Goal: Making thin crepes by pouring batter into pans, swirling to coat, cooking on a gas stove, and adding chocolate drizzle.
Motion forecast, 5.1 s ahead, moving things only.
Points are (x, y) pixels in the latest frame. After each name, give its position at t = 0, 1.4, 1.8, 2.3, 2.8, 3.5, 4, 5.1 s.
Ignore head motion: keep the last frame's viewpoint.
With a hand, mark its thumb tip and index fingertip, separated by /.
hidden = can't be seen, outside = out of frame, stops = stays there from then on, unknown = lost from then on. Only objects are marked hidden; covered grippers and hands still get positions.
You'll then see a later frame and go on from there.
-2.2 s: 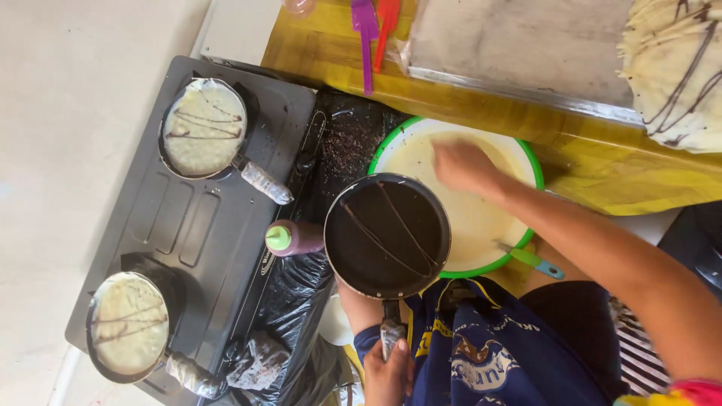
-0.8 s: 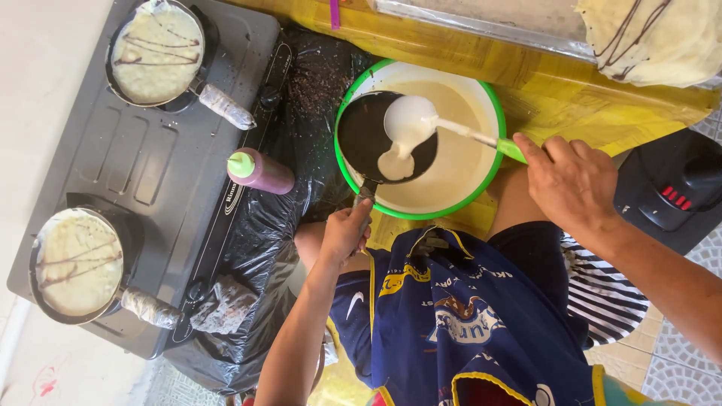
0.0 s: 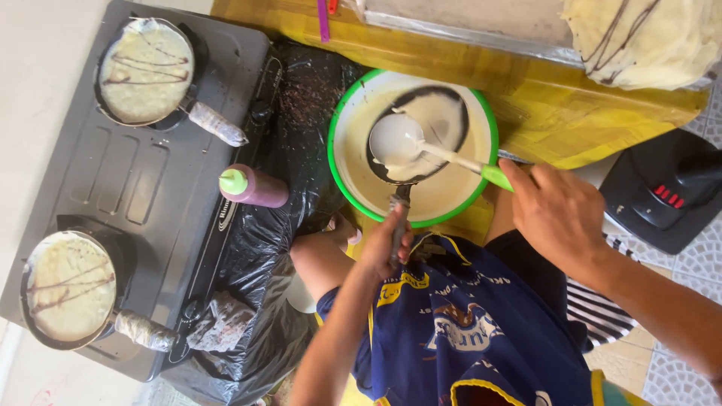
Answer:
small black crepe pan with wrapped handle: (417, 134) (411, 147) (378, 153) (423, 155) (385, 156) (396, 145) (388, 165) (145, 67)
small black crepe pan with wrapped handle: (144, 72) (144, 72) (144, 72) (144, 72) (144, 72) (144, 72) (144, 72) (474, 56)
ladle with green handle: (442, 153) (466, 187) (482, 143) (466, 119) (486, 159) (460, 196) (482, 203) (482, 203)
left hand: (400, 206)/(408, 227) (364, 232)/(341, 243) (360, 229)/(346, 248) (387, 232)/(389, 251) (368, 233)/(350, 245) (367, 229)/(351, 242) (402, 231)/(403, 255) (190, 125)/(230, 109)
right hand: (524, 183)/(506, 162) (504, 204)/(503, 195) (536, 202)/(533, 174) (519, 180)/(512, 157) (532, 203)/(525, 175) (483, 225)/(472, 201) (303, 129)/(304, 117) (543, 144)/(509, 141)

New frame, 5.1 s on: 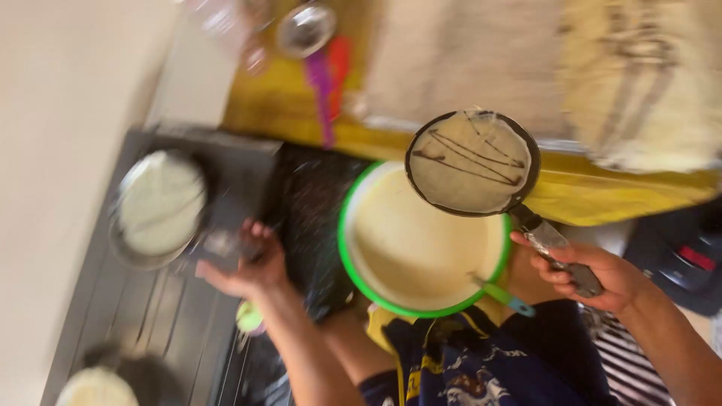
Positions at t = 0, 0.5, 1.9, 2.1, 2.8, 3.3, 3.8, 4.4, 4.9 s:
small black crepe pan with wrapped handle: (472, 162) outside (329, 212) (199, 379) (356, 312) (397, 297) outside outside outside
small black crepe pan with wrapped handle: (97, 389) (97, 389) (97, 389) (97, 389) (97, 389) (97, 389) (97, 389) outside (141, 321)
chocolate squeeze bottle with green cap: (253, 316) (253, 316) (253, 316) (285, 320) (432, 341) (498, 284) (282, 305) (266, 310) (266, 310)
left hand: (202, 260)/(239, 231) (381, 299)/(420, 302) (468, 360)/(434, 302) outside/(348, 402) (400, 399)/outside (429, 382)/(424, 397) outside outside outside
right hand: (554, 250)/(517, 237) outside/(716, 194) (468, 295)/(431, 328) (349, 354)/(343, 338) (425, 359)/(417, 306) (481, 308)/(489, 259) (291, 316)/(287, 272) outside (202, 358)/(214, 358)

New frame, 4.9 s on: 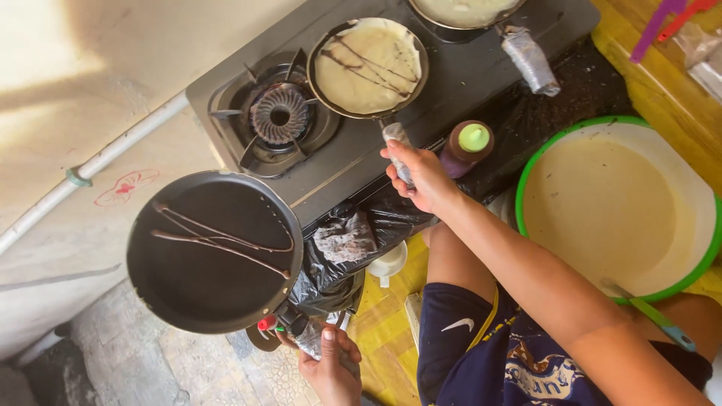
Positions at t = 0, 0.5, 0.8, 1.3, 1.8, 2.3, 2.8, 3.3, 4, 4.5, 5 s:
small black crepe pan with wrapped handle: (214, 251) (280, 215) (480, 190) (605, 210) (650, 211) (620, 188) (694, 164) outside outside (666, 218) (648, 205)
small black crepe pan with wrapped handle: (368, 68) (399, 70) (402, 75) stops
ladle with green handle: (645, 310) (645, 310) (637, 293) (705, 268) (703, 261) outside outside outside (683, 292) (642, 293) (633, 300)
left hand: (328, 328)/(329, 326) (371, 324)/(368, 320) (467, 318)/(454, 338) (517, 266)/(486, 276) (552, 240)/(531, 262) (522, 243)/(523, 266) (583, 255)/(576, 275) (606, 287)/(579, 301) (572, 247)/(543, 250) (533, 260)/(516, 260) (530, 262)/(515, 257)
right hand: (391, 141)/(382, 154) (429, 196)/(430, 185) (639, 294)/(657, 281) outside outside outside outside outside (706, 335)/(700, 318) (660, 324)/(651, 320) (640, 313)/(639, 300)

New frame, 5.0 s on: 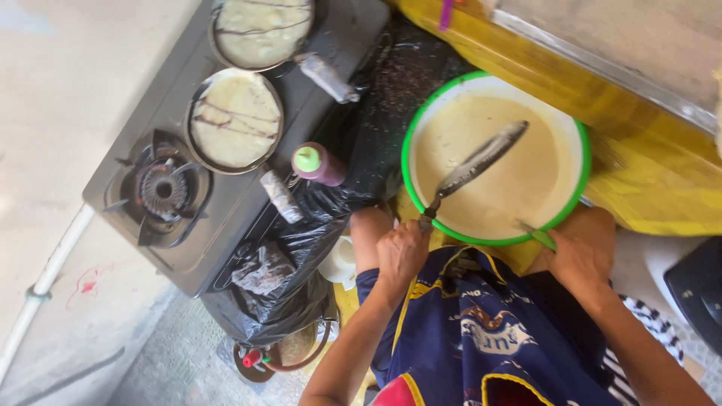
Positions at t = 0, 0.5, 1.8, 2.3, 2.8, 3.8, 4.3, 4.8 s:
small black crepe pan with wrapped handle: (483, 158) (499, 173) hidden hidden hidden (151, 200) stops
small black crepe pan with wrapped handle: (235, 121) (241, 123) (607, 77) outside outside (293, 242) (461, 210) (414, 185)
ladle with green handle: (535, 233) (553, 241) (553, 241) (553, 241) (553, 241) (553, 241) (553, 241) hidden
chocolate squeeze bottle with green cap: (320, 165) (320, 165) (320, 165) (320, 165) (320, 165) (355, 158) (527, 203) (537, 220)
left hand: (430, 234)/(415, 234) (432, 238)/(427, 246) unknown
right hand: (546, 242)/(547, 230) (285, 195)/(300, 195) (631, 209)/(591, 190) outside outside (346, 178)/(362, 139) (513, 235)/(524, 199) (503, 235)/(521, 179)

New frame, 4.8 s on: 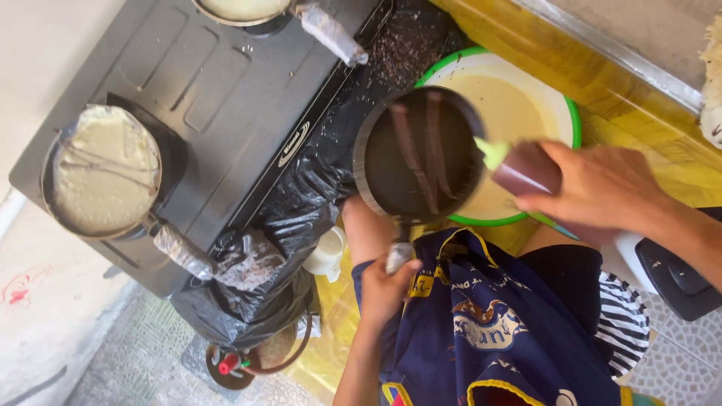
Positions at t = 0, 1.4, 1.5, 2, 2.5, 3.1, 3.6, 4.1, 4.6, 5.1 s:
small black crepe pan with wrapped handle: (420, 155) (447, 146) (452, 143) (467, 130) (460, 122) (512, 164) (542, 160) (485, 138) (490, 148) (485, 137)
ladle with green handle: hidden (577, 169) (576, 174) (553, 148) (571, 133) (564, 159) (618, 155) (580, 179) (531, 208) (527, 212)
chocolate squeeze bottle with green cap: (553, 186) (315, 151) stops
left hand: (414, 261)/(403, 274) (405, 218)/(380, 226) (407, 211)/(381, 217) (429, 186)/(417, 207) (445, 219)/(445, 232) (467, 197)/(450, 219) (478, 237)/(457, 250) (432, 207)/(404, 213) (428, 210)/(407, 213) (430, 201)/(408, 212)
right hand: (515, 204)/(529, 147) (633, 196)/(623, 190) (639, 203)/(632, 183) (620, 196)/(612, 173) (651, 193)/(636, 170) (613, 220)/(617, 189) (663, 231)/(669, 197) (617, 225)/(615, 199) (547, 232)/(542, 225) (536, 223)/(535, 206)

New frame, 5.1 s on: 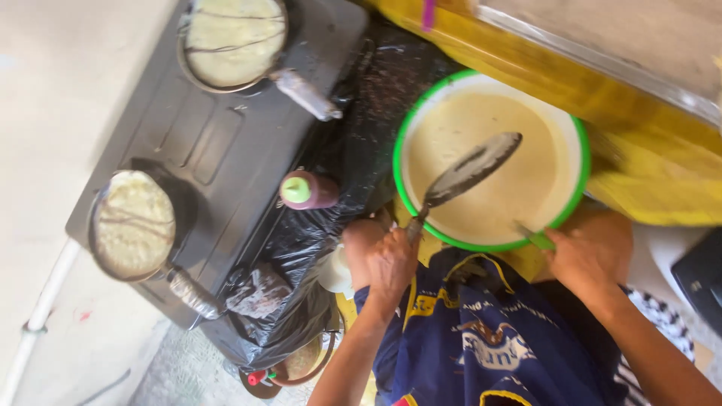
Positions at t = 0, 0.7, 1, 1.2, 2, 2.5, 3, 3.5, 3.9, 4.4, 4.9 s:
small black crepe pan with wrapped handle: (232, 39) (242, 23) outside outside outside outside outside (268, 188) (247, 248) (469, 208) (465, 190)
small black crepe pan with wrapped handle: (473, 169) (431, 137) (261, 24) (247, 29) (236, 45) stops
ladle with green handle: (532, 236) (547, 247) stops
chocolate squeeze bottle with green cap: (310, 191) (310, 191) (310, 191) (310, 191) (310, 191) (310, 191) (310, 191) (315, 180) (319, 170) (517, 207) (587, 249)
left hand: (424, 233)/(403, 244) (423, 222)/(428, 239) (317, 103)/(332, 120) (297, 84)/(313, 99) (359, 182)/(416, 186) (375, 224)/(408, 233) (493, 227)/(493, 238) (368, 280)/(369, 274) (318, 336)/(322, 343) (441, 294)/(435, 307) (438, 284)/(428, 301)
right hand: (544, 247)/(544, 228) (290, 74)/(291, 92) (492, 28)/(453, 47) (597, 100)/(555, 108) outside outside outside (377, 239)/(371, 246) (305, 189)/(332, 141) (503, 242)/(513, 189) (545, 258)/(559, 204)

